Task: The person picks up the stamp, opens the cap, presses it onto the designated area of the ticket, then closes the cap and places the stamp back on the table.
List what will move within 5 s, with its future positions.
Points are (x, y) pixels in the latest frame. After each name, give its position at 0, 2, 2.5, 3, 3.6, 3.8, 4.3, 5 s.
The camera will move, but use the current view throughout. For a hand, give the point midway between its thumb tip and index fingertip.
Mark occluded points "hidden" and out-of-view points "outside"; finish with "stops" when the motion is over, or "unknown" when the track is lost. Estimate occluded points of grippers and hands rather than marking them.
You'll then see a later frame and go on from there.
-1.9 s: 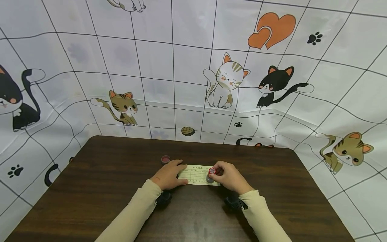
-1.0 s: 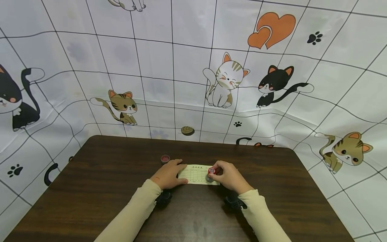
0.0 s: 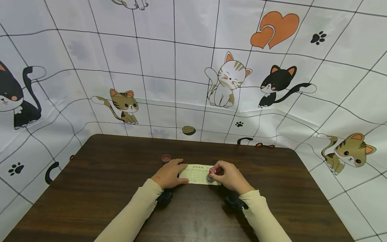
red and gray stamp: (212, 174) (212, 174) (212, 174) (212, 173) (218, 164) (221, 160) stops
right hand: (209, 174) (209, 174) (209, 174) (209, 174) (217, 163) (221, 160) stops

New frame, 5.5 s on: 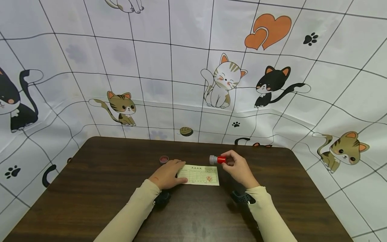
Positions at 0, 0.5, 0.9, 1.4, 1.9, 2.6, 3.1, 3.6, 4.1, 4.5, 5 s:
round translucent stamp cap: (164, 159) (164, 159) (164, 159) (164, 159) (165, 161) (173, 160) (177, 158) (180, 158) (183, 158) stops
left hand: (185, 170) (176, 158) (166, 159) (165, 161) (166, 163) (174, 160) (177, 160) (180, 159) (183, 159) stops

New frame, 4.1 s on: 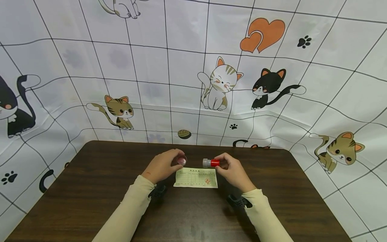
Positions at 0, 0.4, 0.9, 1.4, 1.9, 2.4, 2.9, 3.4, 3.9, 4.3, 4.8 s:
red and gray stamp: (212, 163) (211, 163) (210, 163) (208, 163) (207, 162) (206, 161) (205, 160) (204, 162) (204, 162) (204, 162) (206, 167)
round translucent stamp cap: (181, 160) (183, 159) (184, 160) (187, 160) (189, 160) (190, 159) (192, 160) (193, 162) (194, 162) (194, 162) (197, 166)
left hand: (182, 161) (183, 160) (183, 160) (186, 159) (188, 159) (190, 158) (190, 160) (191, 163) (191, 163) (192, 163) (194, 167)
right hand: (213, 163) (213, 163) (211, 163) (210, 164) (209, 163) (207, 161) (206, 161) (205, 163) (204, 164) (204, 163) (203, 168)

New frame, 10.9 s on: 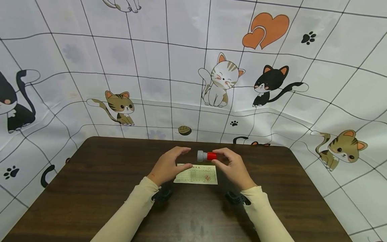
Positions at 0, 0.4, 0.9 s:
red and gray stamp: (209, 156) (219, 151) (223, 151)
round translucent stamp cap: (200, 156) (212, 152) (219, 154)
left hand: (190, 157) (182, 160) (182, 169)
right hand: (210, 157) (219, 151) (223, 148)

